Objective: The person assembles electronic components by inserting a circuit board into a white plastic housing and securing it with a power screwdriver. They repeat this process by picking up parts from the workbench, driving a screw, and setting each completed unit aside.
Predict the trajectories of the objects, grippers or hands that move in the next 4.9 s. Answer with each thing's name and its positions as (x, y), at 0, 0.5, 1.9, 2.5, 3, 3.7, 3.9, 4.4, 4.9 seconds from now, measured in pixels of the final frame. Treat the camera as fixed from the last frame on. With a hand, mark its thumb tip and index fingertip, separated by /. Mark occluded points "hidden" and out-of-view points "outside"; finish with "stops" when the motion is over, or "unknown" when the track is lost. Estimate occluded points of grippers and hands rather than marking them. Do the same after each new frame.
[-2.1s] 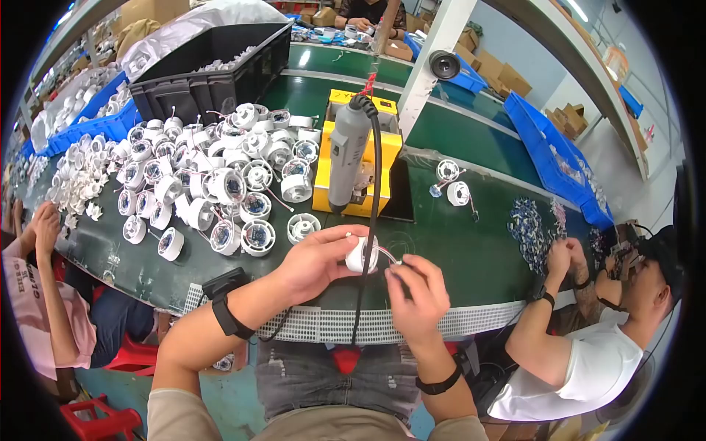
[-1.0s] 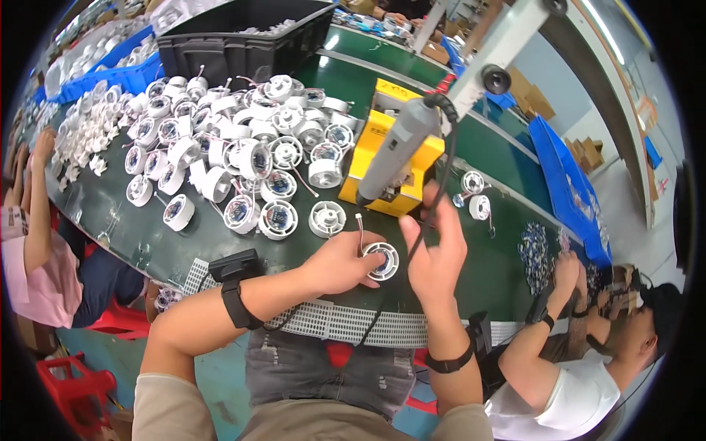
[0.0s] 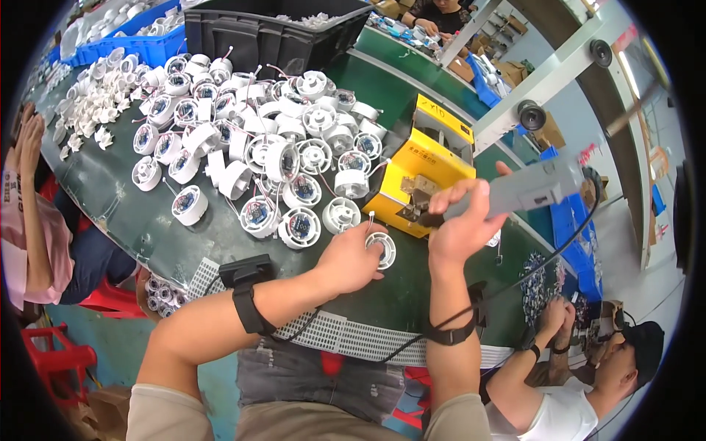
grey power screwdriver: (513, 193) (493, 226) (492, 235) (490, 237) (491, 238) (548, 160) (557, 199) (513, 179) (511, 190)
right hand: (483, 182)/(495, 162) (461, 217)/(473, 191) (474, 225)/(481, 199) (470, 228)/(474, 202) (474, 229)/(477, 204) (543, 146)/(552, 143) (553, 180)/(553, 160) (493, 164)/(491, 147) (483, 180)/(482, 163)

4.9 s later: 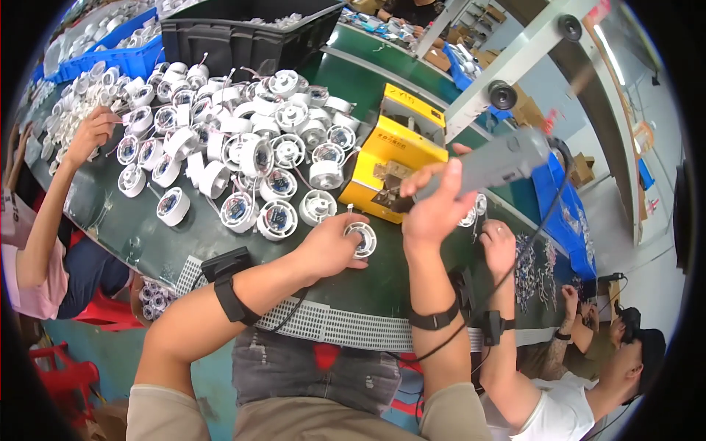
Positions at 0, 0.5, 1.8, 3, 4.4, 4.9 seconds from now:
grey power screwdriver: (485, 169) (475, 207) (427, 168) stops
white housing with wired circuit board: (359, 239) (363, 241) hidden (307, 174) stops
white housing with wired circuit board: hidden hidden (452, 225) (382, 278) (392, 275) (368, 271)
left hand: (361, 236)/(368, 226) (363, 234)/(370, 229) (360, 232)/(361, 214) (390, 250)/(401, 262) (394, 266)/(413, 255) (370, 270)/(376, 252)
right hand: (456, 160)/(456, 145) (453, 202)/(446, 175) (443, 237)/(464, 227) (391, 286)/(399, 287) (400, 277)/(412, 273) (388, 245)/(405, 228)

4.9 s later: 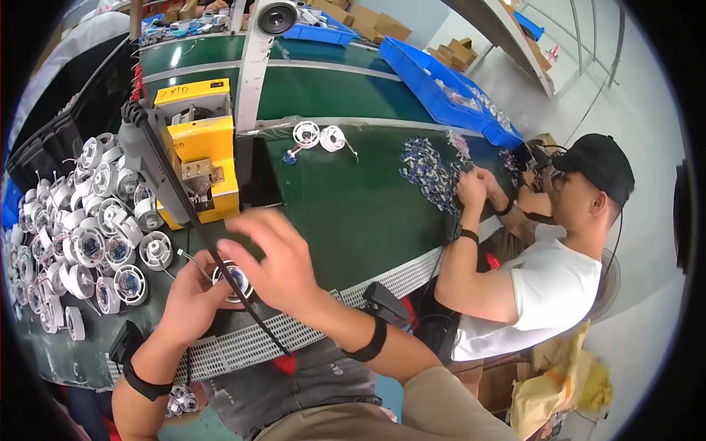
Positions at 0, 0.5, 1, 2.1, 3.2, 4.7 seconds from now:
grey power screwdriver: (154, 165) (216, 114) (202, 112) (227, 187) (228, 187) (166, 163)
white housing with wired circuit board: (232, 281) (244, 267) (245, 265) (239, 259) (240, 256) (91, 267)
white housing with wired circuit board: (332, 139) hidden hidden hidden hidden (257, 267)
left hand: (230, 281)/(231, 258) (232, 264)/(234, 252) (229, 263)/(233, 252) (222, 258)/(226, 251) (222, 255)/(227, 246) (240, 272)/(249, 248)
right hand: (221, 250)/(228, 224) (218, 128)/(254, 78) (207, 113)/(227, 81) (219, 204)/(237, 154) (214, 212)/(224, 169) (275, 273)/(269, 267)

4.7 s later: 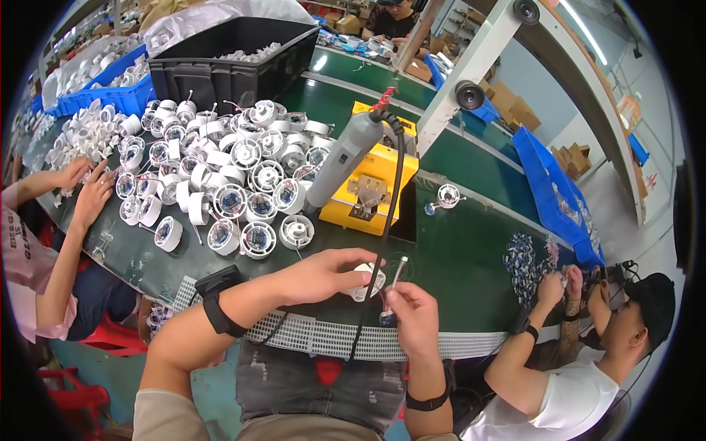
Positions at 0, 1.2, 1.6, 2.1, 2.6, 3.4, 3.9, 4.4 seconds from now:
grey power screwdriver: (344, 158) (344, 158) (344, 158) (344, 158) (397, 171) (446, 155) (432, 215) (418, 214)
white housing with wired circuit board: (365, 282) (364, 264) (371, 273) (370, 274) (353, 266) (352, 263) stops
left hand: (369, 278)/(380, 265) (364, 256)/(375, 241) (368, 268)/(390, 244) (367, 263)/(388, 232) (358, 265)/(363, 255) (353, 260)/(357, 254) stops
right hand: (389, 293)/(385, 287) (405, 286)/(405, 280) (381, 278)/(387, 266) (381, 268)/(396, 256) (360, 193)/(394, 159) (408, 155)/(429, 137) (405, 218)/(428, 186) (400, 215)/(418, 190)

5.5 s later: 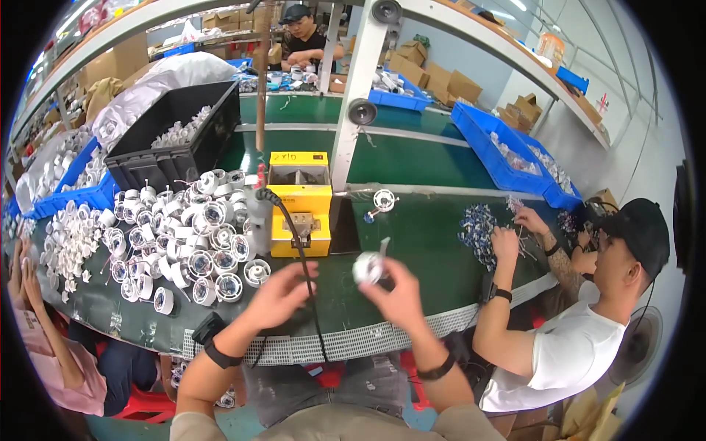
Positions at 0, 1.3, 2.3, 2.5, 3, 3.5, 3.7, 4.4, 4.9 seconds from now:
grey power screwdriver: (260, 224) (260, 224) (260, 224) (260, 224) (260, 224) (274, 213) (313, 190) (326, 183) (334, 183)
white housing with wired circuit board: (368, 268) (331, 303) (316, 291) (315, 295) (331, 302) (321, 293) (327, 291) stops
left hand: (306, 283)/(310, 267) (320, 286)/(336, 283) (308, 282)/(324, 269) (310, 282)/(325, 277) (330, 299)/(340, 269) (320, 282)/(327, 277) stops
right hand: (366, 283)/(378, 259) (341, 306)/(347, 310) (333, 302)/(330, 292) (324, 300)/(325, 290) (331, 305)/(339, 285) (282, 250)/(301, 212) (324, 206)/(337, 178) (329, 186)/(340, 170) (327, 186)/(336, 170)

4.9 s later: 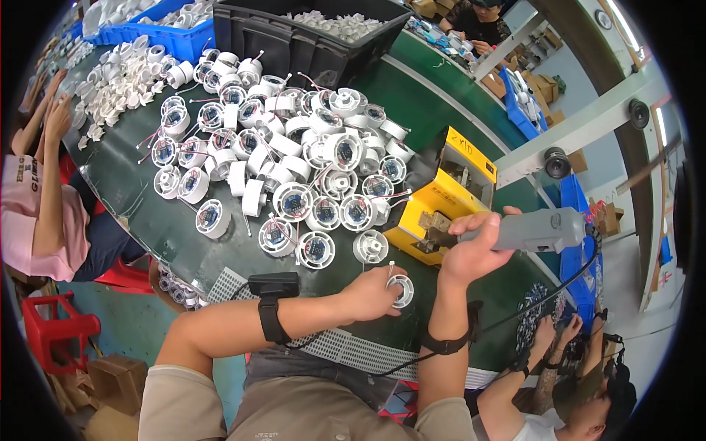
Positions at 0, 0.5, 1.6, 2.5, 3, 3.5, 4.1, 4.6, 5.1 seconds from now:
grey power screwdriver: (518, 233) (499, 293) (506, 312) (479, 243) (479, 243) (479, 243) (479, 243) (479, 243) (538, 251)
white housing with wired circuit board: (398, 290) (396, 285) (389, 286) (397, 306) (391, 299) (399, 292) (409, 300) (393, 302) (390, 288)
left hand: (400, 288)/(405, 279) (400, 282)/(402, 274) (391, 279)/(395, 261) (408, 294)/(415, 294) (399, 275)/(405, 286) (402, 282)/(411, 280) (411, 297)/(426, 277) (398, 303)/(403, 288) (391, 287)/(393, 278)
right hand: (494, 216)/(506, 203) (475, 277)/(487, 255) (453, 295)/(455, 258) (405, 311)/(407, 301) (401, 315)/(400, 318) (415, 309)/(422, 304) (409, 311)/(413, 297) (411, 297)/(439, 271) (498, 228)/(522, 209)

